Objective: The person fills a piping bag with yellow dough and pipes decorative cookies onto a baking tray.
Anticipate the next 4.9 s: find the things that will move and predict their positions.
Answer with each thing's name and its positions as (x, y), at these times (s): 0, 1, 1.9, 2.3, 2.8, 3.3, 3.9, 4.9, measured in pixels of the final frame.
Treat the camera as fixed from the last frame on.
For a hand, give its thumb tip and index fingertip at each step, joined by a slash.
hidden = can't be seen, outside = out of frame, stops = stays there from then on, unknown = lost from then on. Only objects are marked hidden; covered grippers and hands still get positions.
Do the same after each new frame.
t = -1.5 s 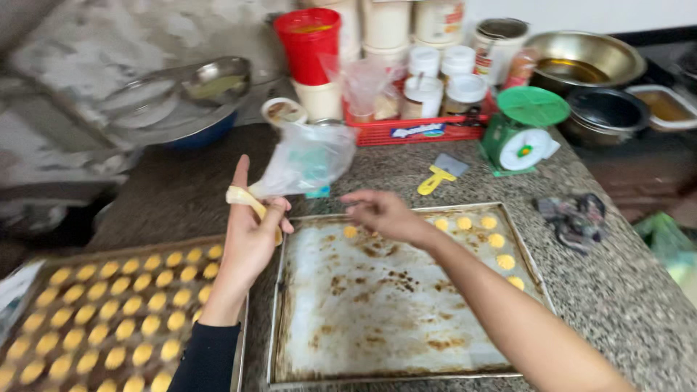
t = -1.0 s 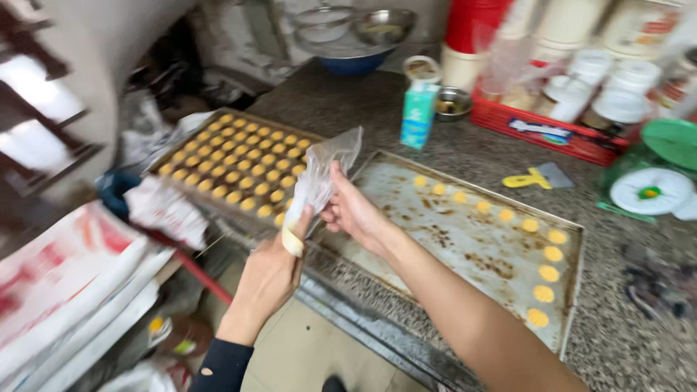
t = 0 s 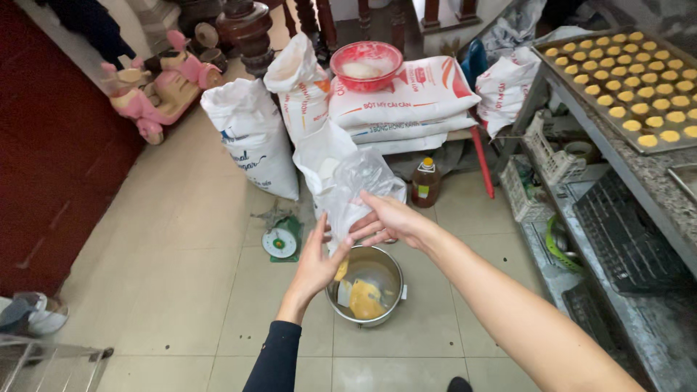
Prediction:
clear plastic piping bag: (354, 207) (372, 219) (369, 222) (370, 228) (365, 223) (376, 235) (387, 233) (387, 226)
left hand: (351, 240)/(323, 209) (328, 215)/(342, 218) (347, 222)/(362, 222) (339, 226)/(352, 222) (336, 218)/(349, 211) (363, 213)/(371, 214) (363, 235)/(368, 236) (358, 225)/(364, 230)
right hand: (365, 192)/(352, 204) (407, 196)/(390, 202) (403, 206)/(378, 201) (399, 218)/(384, 212) (387, 227)/(377, 209) (376, 237)/(375, 223) (401, 219)/(379, 209) (373, 209)/(373, 205)

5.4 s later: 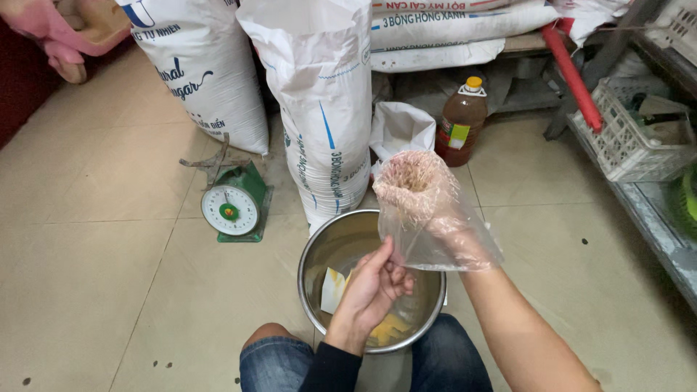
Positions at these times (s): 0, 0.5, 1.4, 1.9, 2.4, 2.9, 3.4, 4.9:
clear plastic piping bag: (427, 212) (432, 221) (439, 218) (430, 230) (456, 237) (439, 224) (434, 225) (447, 225)
large steel mixing bowl: (371, 281) (371, 281) (319, 270) (320, 275) (336, 273) stops
white plastic dough scraper: (334, 291) (334, 291) (334, 291) (334, 291) (345, 228) (337, 214) (330, 205) (353, 174)
left hand: (386, 234)/(396, 256) (371, 235)/(376, 248) (282, 218)/(286, 208) (300, 215)/(309, 197) (332, 256)/(335, 241) (328, 257)/(327, 254) (318, 258)/(315, 243) (333, 229)/(340, 220)
right hand: (382, 188)/(395, 165) (393, 198)/(395, 186) (406, 201)/(415, 186) (397, 212)/(401, 203) (419, 220)/(424, 216) (411, 211)/(417, 201) (407, 215)/(412, 202) (419, 212)/(429, 191)

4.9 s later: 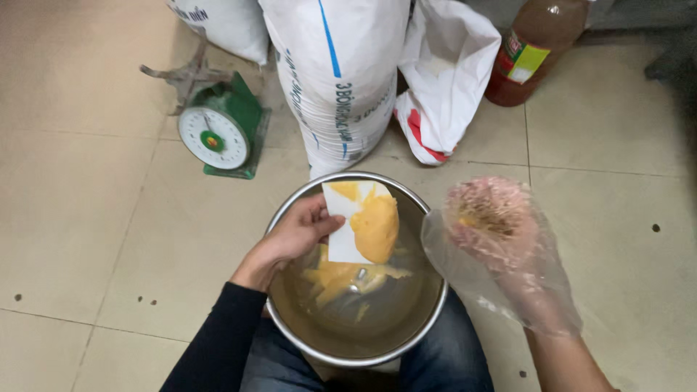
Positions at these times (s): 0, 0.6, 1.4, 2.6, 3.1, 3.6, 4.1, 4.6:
clear plastic piping bag: (495, 242) (370, 270) (441, 314) (422, 313) (416, 323) (444, 307) (491, 222) (482, 222)
white plastic dough scraper: (358, 222) outside outside (322, 257) (377, 298) (286, 201) (310, 239) (320, 233)
left hand: (345, 217)/(355, 206) (235, 288)/(265, 241) (300, 342)/(330, 329) (285, 229)/(294, 230) (315, 266)/(346, 224) (268, 194)/(273, 166) (308, 241)/(301, 235) (327, 248)/(323, 244)
right hand: (458, 219)/(476, 188) (303, 257)/(315, 221) (358, 330)/(345, 250) (401, 357)/(350, 265) (403, 355)/(350, 270) (439, 346)/(387, 242) (457, 238)/(475, 172) (455, 238)/(469, 178)

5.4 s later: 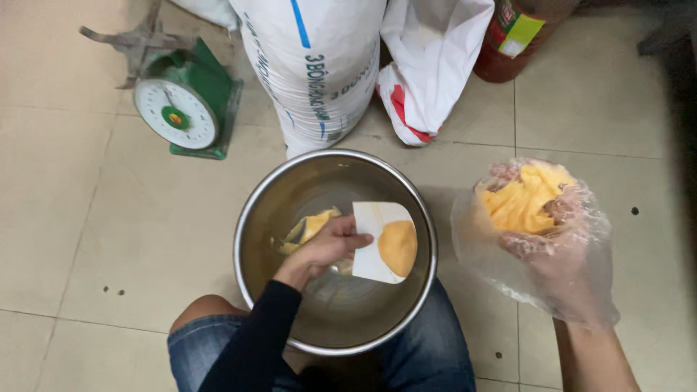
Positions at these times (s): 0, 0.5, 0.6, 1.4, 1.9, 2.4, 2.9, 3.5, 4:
clear plastic piping bag: (530, 229) (375, 276) (372, 282) (459, 367) (507, 231) (498, 227) (518, 229) (485, 238) (397, 290)
white plastic dough scraper: (382, 242) (340, 303) (330, 299) (336, 352) (316, 231) (324, 227) (371, 266) (367, 195) (341, 320)
left hand: (373, 237)/(380, 228) (266, 329)/(309, 280) (261, 327)/(299, 283) (283, 355)/(316, 335) (300, 234)/(298, 214) (318, 236)/(318, 225) (363, 258)/(363, 243) (328, 209)/(331, 207) (261, 341)/(302, 311)
right hand: (493, 237)/(521, 175) (308, 302)/(332, 220) (301, 307)/(331, 214) (456, 366)/(369, 297) (489, 244)/(488, 173) (480, 250)/(480, 192) (504, 243)/(514, 194) (442, 251)/(465, 181) (339, 322)/(347, 236)

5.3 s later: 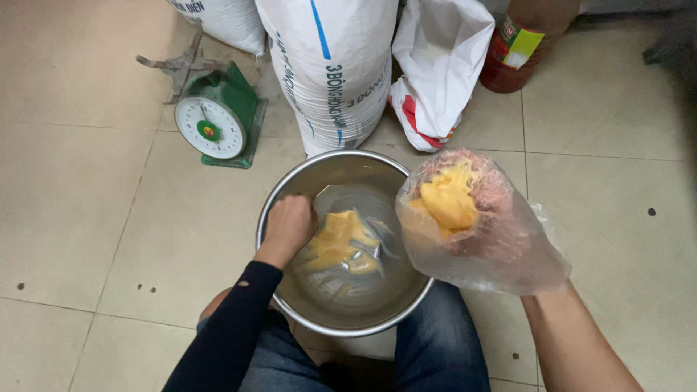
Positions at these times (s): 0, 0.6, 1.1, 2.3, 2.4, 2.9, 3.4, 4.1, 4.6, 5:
clear plastic piping bag: (466, 218) (426, 201) (372, 209) (362, 240) (365, 244) (350, 228) (382, 207) (406, 241) (369, 254) (324, 217)
left hand: (309, 209)/(309, 208) (316, 221)/(316, 219) (313, 177)/(345, 185) (347, 246)/(335, 242) (336, 254)/(337, 241) (301, 256)/(301, 213) (382, 243)/(385, 237) (427, 266)/(447, 268) (384, 256)/(373, 161) (335, 212)/(333, 203)
right hand: (451, 229)/(446, 163) (404, 223)/(411, 163) (345, 264)/(370, 138) (365, 220)/(362, 225) (382, 225)/(376, 215) (311, 225)/(311, 212) (358, 141)/(359, 191) (383, 118)/(386, 182) (366, 216)/(373, 213) (378, 215)/(380, 187)

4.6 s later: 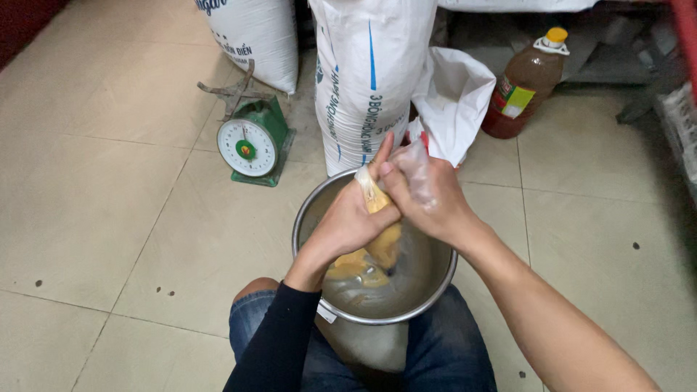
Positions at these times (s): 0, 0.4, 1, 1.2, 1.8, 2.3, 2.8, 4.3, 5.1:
clear plastic piping bag: (387, 207) (341, 197) (318, 199) (319, 200) (324, 204) (259, 176) (238, 204) hidden hidden
large steel mixing bowl: (375, 246) (375, 246) (342, 220) (343, 217) (341, 220) (366, 264) (366, 264) hidden hidden
left hand: (398, 208)/(391, 134) (351, 192)/(349, 186) (327, 183)/(325, 197) (326, 185)/(323, 197) (331, 203)/(323, 200) (215, 144)/(255, 146) (159, 176)/(197, 169) unknown
right hand: (386, 172)/(389, 177) (389, 191)/(391, 169) (403, 176)/(398, 165) (403, 174)/(398, 163) (403, 172)/(398, 162) (423, 168)/(430, 154) (457, 150)/(483, 182) unknown

